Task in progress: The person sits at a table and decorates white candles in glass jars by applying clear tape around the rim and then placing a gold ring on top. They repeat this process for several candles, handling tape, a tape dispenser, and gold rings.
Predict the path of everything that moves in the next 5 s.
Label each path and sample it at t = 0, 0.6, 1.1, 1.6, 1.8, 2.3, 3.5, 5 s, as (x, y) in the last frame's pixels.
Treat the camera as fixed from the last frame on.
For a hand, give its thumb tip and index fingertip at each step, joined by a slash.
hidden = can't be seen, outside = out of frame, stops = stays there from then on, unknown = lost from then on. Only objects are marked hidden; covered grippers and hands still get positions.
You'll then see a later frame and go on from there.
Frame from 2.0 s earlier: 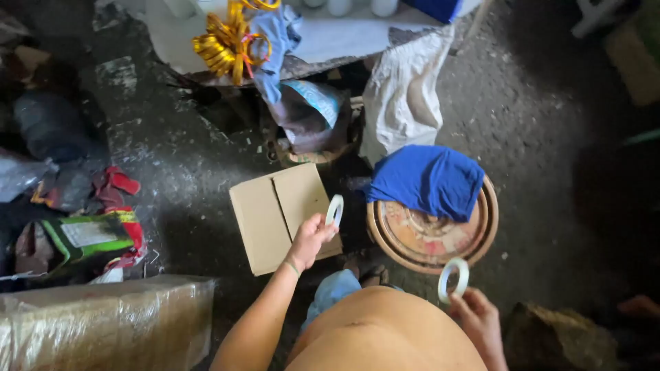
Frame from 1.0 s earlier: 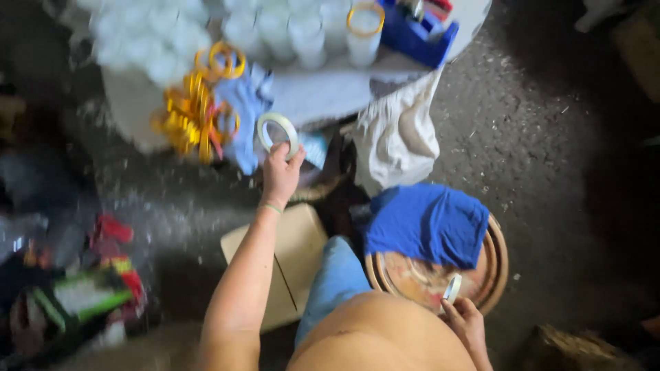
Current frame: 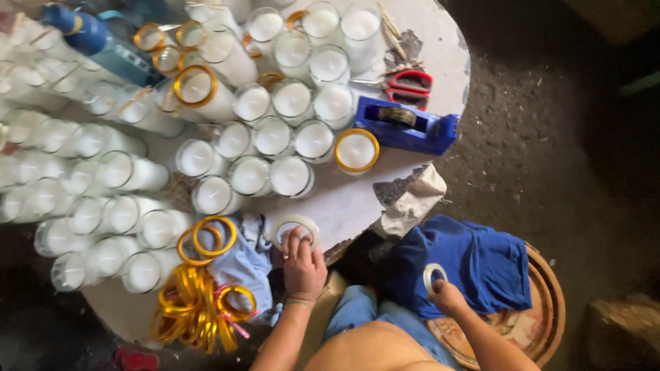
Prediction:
whitish clear tape roll: (295, 233) (295, 232) (298, 228) (296, 233) (296, 233) (295, 221) (303, 228) (367, 228)
yellowish clear tape roll: (435, 279) (410, 251) (422, 297) (475, 341) (495, 352) (497, 236) (420, 33) (421, 40)
left hand: (315, 246)/(311, 240) (314, 246)/(309, 238) (317, 245)/(311, 237) (315, 252)/(310, 243) (315, 252)/(310, 242) (315, 240)/(306, 227) (319, 246)/(313, 239) (374, 247)/(369, 239)
right hand: (426, 297)/(436, 294) (405, 269)/(410, 261) (437, 318)/(434, 314) (476, 366)/outside outside (510, 254)/(516, 260) (425, 47)/(417, 35) (451, 125)/(453, 115)

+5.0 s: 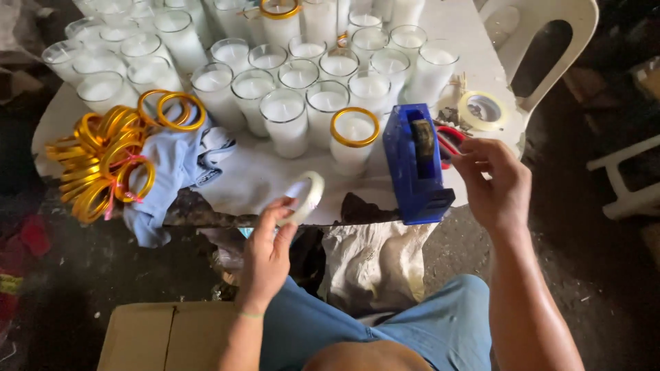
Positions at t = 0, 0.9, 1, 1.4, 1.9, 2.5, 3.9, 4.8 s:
whitish clear tape roll: (300, 199) (316, 219) (319, 226) (313, 219) (315, 234) (334, 245) (323, 212) (324, 211)
black tape dispenser spool: (423, 139) (409, 177) (384, 199) (312, 221) (325, 236) (340, 248) (323, 210) (323, 209)
left hand: (291, 224)/(292, 213) (296, 237)/(301, 237) (298, 244)/(302, 241) (292, 239)/(298, 243) (310, 240)/(306, 234) (320, 254)/(315, 234) (329, 216)/(315, 201) (320, 213)/(318, 199)
right hand: (455, 158)/(463, 147) (421, 205)/(441, 149) (392, 227)/(404, 177) (310, 245)/(305, 248) (339, 229)/(339, 206) (350, 254)/(349, 229) (332, 220)/(346, 204) (343, 217)/(339, 203)

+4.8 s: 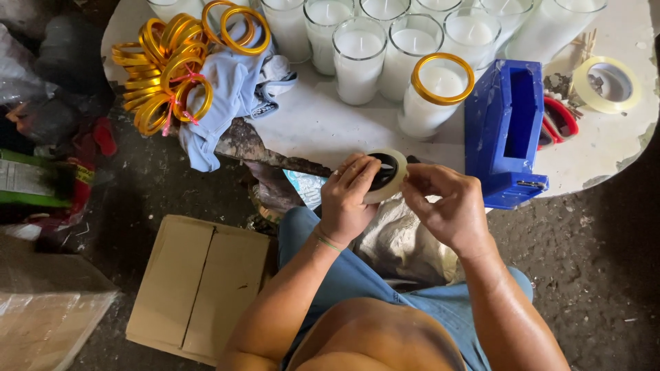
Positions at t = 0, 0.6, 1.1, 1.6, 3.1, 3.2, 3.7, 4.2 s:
whitish clear tape roll: (385, 175) (376, 172) (378, 180) (380, 176) (380, 176) (377, 178) (369, 179) (366, 182)
black tape dispenser spool: (381, 171) (373, 168) (375, 175) (376, 173) (380, 168) (378, 169) (368, 172) (365, 174)
right hand: (405, 186)/(404, 170) (398, 175)/(397, 167) (392, 193)/(397, 169) (409, 174)/(405, 161) (409, 174)/(401, 168) (412, 172)/(402, 167) (401, 172)/(396, 168) (395, 175)/(391, 173)

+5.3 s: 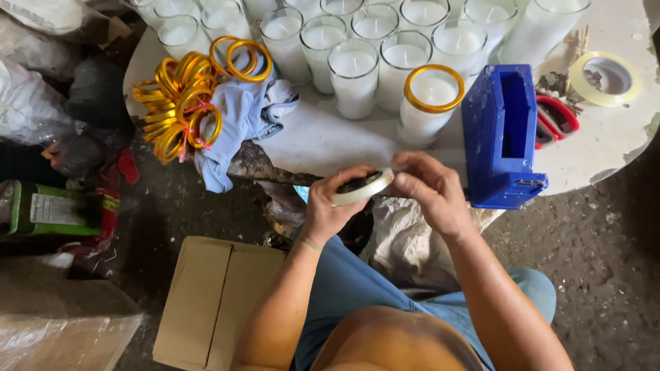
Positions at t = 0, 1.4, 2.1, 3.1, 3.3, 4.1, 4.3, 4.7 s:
whitish clear tape roll: (363, 188) (372, 182) (381, 181) (379, 179) (380, 187) (377, 192) (374, 187) (384, 188)
black tape dispenser spool: (359, 182) (367, 178) (379, 181) (382, 170) (382, 179) (379, 185) (373, 181) (386, 180)
left hand: (373, 192)/(368, 173) (380, 187)/(365, 170) (380, 190)/(372, 166) (385, 194)/(381, 171) (385, 191)/(387, 172) (383, 198)/(385, 179) (378, 194)/(378, 175) (378, 193)/(384, 181)
right hand: (390, 177)/(388, 162) (383, 202)/(387, 192) (382, 194)/(398, 159) (392, 196)/(394, 165) (400, 194)/(399, 171) (401, 196)/(398, 182) (402, 184)/(395, 177) (391, 197)/(396, 180)

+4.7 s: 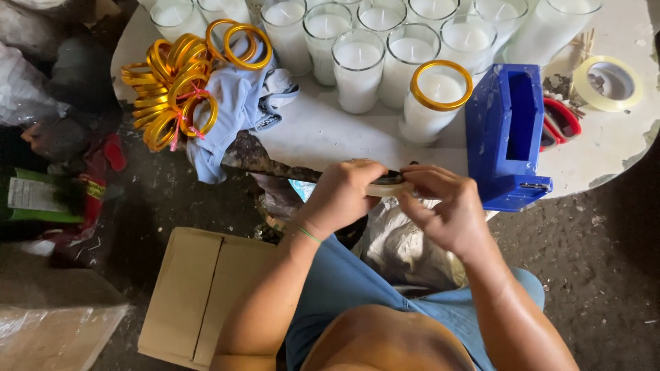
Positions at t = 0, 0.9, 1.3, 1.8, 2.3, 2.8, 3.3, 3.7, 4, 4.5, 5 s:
whitish clear tape roll: (387, 187) (370, 183) (381, 181) (374, 181) (377, 174) (386, 173) (388, 175) (387, 175) (389, 177) (395, 184) (556, 122)
black tape dispenser spool: (389, 178) (367, 176) (385, 171) (378, 170) (377, 166) (382, 168) (385, 170) (383, 172) (386, 174) (393, 180) (541, 127)
left hand: (379, 192)/(386, 180) (372, 192)/(376, 173) (389, 186)/(392, 167) (382, 185)/(389, 164) (386, 183)/(385, 162) (395, 177)/(384, 165) (396, 178)/(384, 168) (390, 180)/(384, 168) (391, 184)/(385, 170) (384, 195)/(394, 173) (515, 121)/(549, 128)
right hand: (394, 196)/(399, 180) (403, 174)/(397, 171) (397, 186)/(396, 175) (394, 187)/(392, 175) (404, 167)/(406, 149) (396, 184)/(403, 176) (400, 184)/(404, 181) (412, 182)/(413, 174) (410, 190)/(407, 180) (427, 207)/(423, 200) (601, 181)/(616, 175)

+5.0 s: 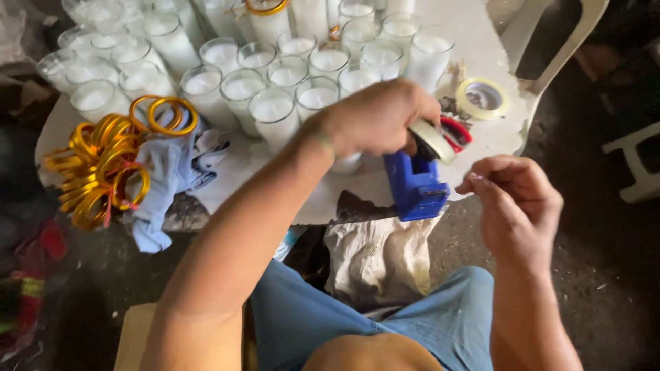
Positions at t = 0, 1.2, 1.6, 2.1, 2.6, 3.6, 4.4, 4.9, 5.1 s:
whitish clear tape roll: (430, 140) (418, 133) (419, 141) (421, 131) stops
black tape dispenser spool: (421, 146) (410, 137) (411, 143) (414, 132) stops
glass jar candle with gold rim: (348, 163) (348, 163) (348, 163) (348, 163) (348, 163) (348, 163) (349, 141) (378, 207) (413, 273)
left hand: (405, 144)/(430, 145) (402, 115)/(435, 120) (407, 132)/(436, 122) (431, 205)/(425, 164) (437, 205)/(447, 185) (434, 201)/(445, 185) (371, 158)/(314, 122) (398, 230)/(347, 176) (405, 303)/(409, 296)
right hand: (476, 180)/(484, 173) (435, 174)/(448, 143) (442, 174)/(460, 147) (452, 212)/(474, 196) (454, 220)/(442, 210) (445, 207)/(447, 214) (458, 226)/(463, 205) (453, 237)/(464, 229) (460, 231)/(463, 242)

